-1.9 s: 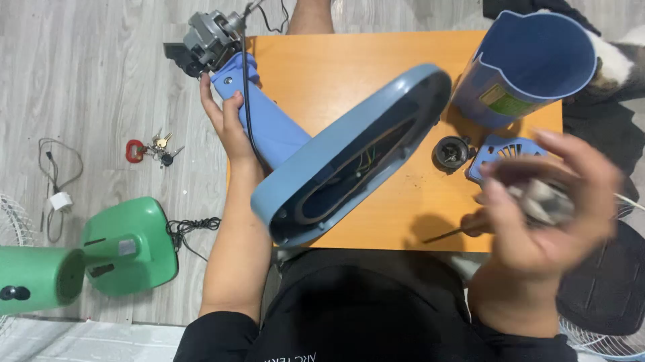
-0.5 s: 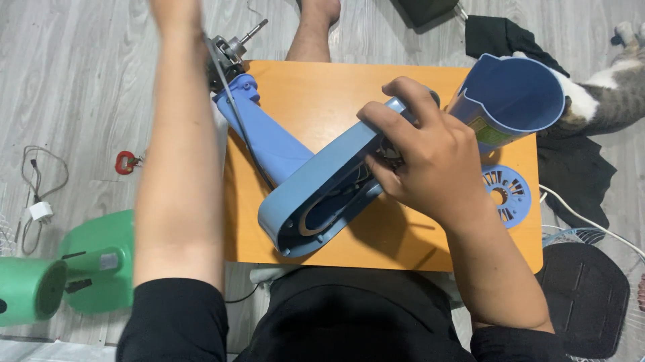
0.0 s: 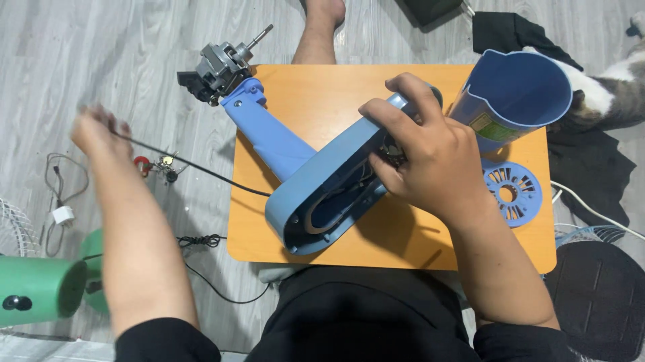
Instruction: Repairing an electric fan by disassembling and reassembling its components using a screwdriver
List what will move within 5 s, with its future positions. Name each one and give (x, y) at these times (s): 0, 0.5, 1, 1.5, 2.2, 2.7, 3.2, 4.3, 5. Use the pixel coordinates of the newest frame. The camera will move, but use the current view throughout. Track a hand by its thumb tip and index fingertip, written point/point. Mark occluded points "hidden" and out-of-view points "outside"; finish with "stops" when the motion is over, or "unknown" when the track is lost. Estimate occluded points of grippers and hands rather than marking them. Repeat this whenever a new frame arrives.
blue electric fan body with base and motor: (322, 171) (317, 170) (313, 163) (314, 141) (322, 143) (331, 140) (337, 135) (340, 130) (338, 130)
screwdriver with stars-and-stripes handle: hidden hidden (480, 164) (531, 266) (495, 219) (484, 187) (508, 145) (481, 92) (482, 89)
black power cord: (186, 163) (224, 51) stops
left hand: (88, 111)/(88, 99) (175, 150)/(165, 141) (297, 252)/(297, 163) (301, 219)/(297, 149) (317, 247)/(308, 149) (306, 171)/(342, 83) (343, 113)/(359, 37) (336, 94)/(366, 45) (334, 96)/(367, 45)
right hand: (382, 147)/(369, 106) (379, 153)/(360, 109) (455, 158)/(520, 89) (632, 272)/(613, 248) (553, 246)/(585, 243) (529, 196)/(567, 203) (605, 134)/(590, 122) (543, 53)/(539, 49) (546, 59)/(544, 45)

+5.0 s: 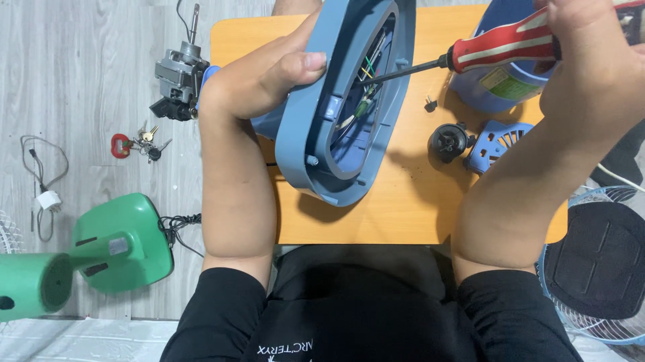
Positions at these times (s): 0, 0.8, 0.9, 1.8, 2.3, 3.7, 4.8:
screwdriver with stars-and-stripes handle: (484, 50) (481, 57) (483, 61) (486, 106) (490, 111) (493, 112) (490, 106)
right hand: (559, 9)/outside (567, 2)/(563, 10) (557, 13)/(578, 11) (566, 94)/(584, 93) (568, 100)/(591, 108) (536, 140)/(596, 95) (548, 145)/(567, 122)

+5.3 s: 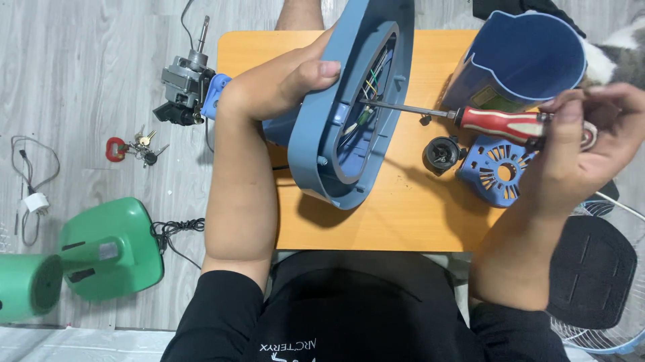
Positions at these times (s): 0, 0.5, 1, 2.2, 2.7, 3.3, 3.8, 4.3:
screwdriver with stars-and-stripes handle: (482, 120) (476, 134) (480, 108) (480, 110) (481, 115) (475, 112) stops
left hand: (325, 72)/(354, 18) (327, 72)/(354, 12) (327, 71)/(356, 18) (318, 72)/(357, 34) (318, 75)/(358, 36) (313, 77)/(355, 21) stops
right hand: (571, 103)/(602, 88) (525, 165)/(580, 145) (549, 145)/(552, 128) (582, 139)/(564, 81) (534, 134)/(589, 98) (543, 144)/(574, 122) (539, 144)/(574, 114) (531, 134)/(587, 95)

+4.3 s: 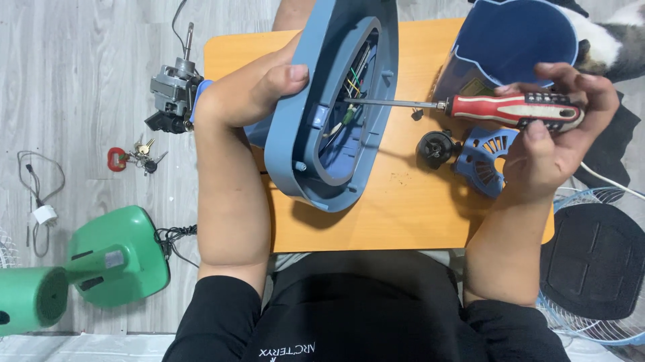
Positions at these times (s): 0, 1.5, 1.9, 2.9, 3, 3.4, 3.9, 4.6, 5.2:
screwdriver with stars-and-stripes handle: (469, 107) (465, 122) (465, 122) (466, 119) (464, 123) (462, 118) (461, 119) (464, 113) (466, 110)
left hand: (292, 77)/(337, 15) (298, 85)/(341, 32) (301, 87)/(342, 36) (300, 85)/(340, 33) (300, 86)/(340, 31) (300, 86)/(339, 34) (298, 87)/(339, 39) (305, 93)/(342, 33) (308, 94)/(340, 36)
right hand: (533, 122)/(590, 77) (523, 149)/(551, 116) (524, 143)/(575, 125) (518, 146)/(568, 117) (516, 150)/(558, 120) (517, 144)/(545, 114) (523, 140)/(541, 113) (530, 121)/(544, 102) (534, 112)/(543, 96)

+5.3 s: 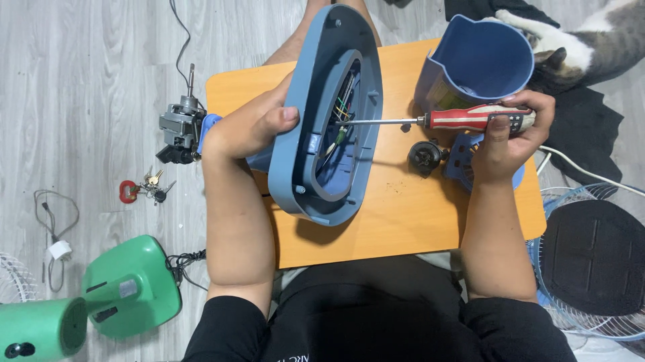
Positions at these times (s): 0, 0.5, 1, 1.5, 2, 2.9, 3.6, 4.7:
right hand: (501, 117)/(511, 102) (499, 113)/(506, 99) (502, 112)/(509, 98) (504, 112)/(509, 98) (501, 112)/(510, 98) (505, 115)/(514, 98) (505, 112)/(513, 96) (477, 120)/(517, 102)

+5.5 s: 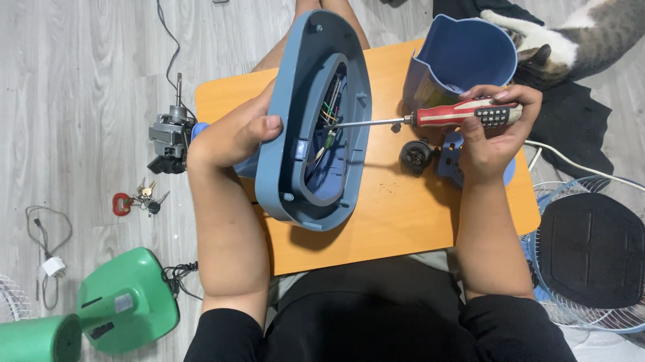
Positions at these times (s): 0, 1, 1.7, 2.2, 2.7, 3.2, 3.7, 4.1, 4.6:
screwdriver with stars-and-stripes handle: (427, 118) (459, 92) (476, 110) (498, 123) (492, 121) (487, 121) (488, 122) (503, 118) (505, 132)
right hand: (465, 117)/(503, 97) (516, 91)/(547, 82) (552, 98)/(573, 73) (580, 101)/(606, 70) (567, 98)/(594, 70) (561, 95)/(586, 66) (566, 100)/(591, 71) (583, 104)/(615, 81) (585, 112)/(616, 84)

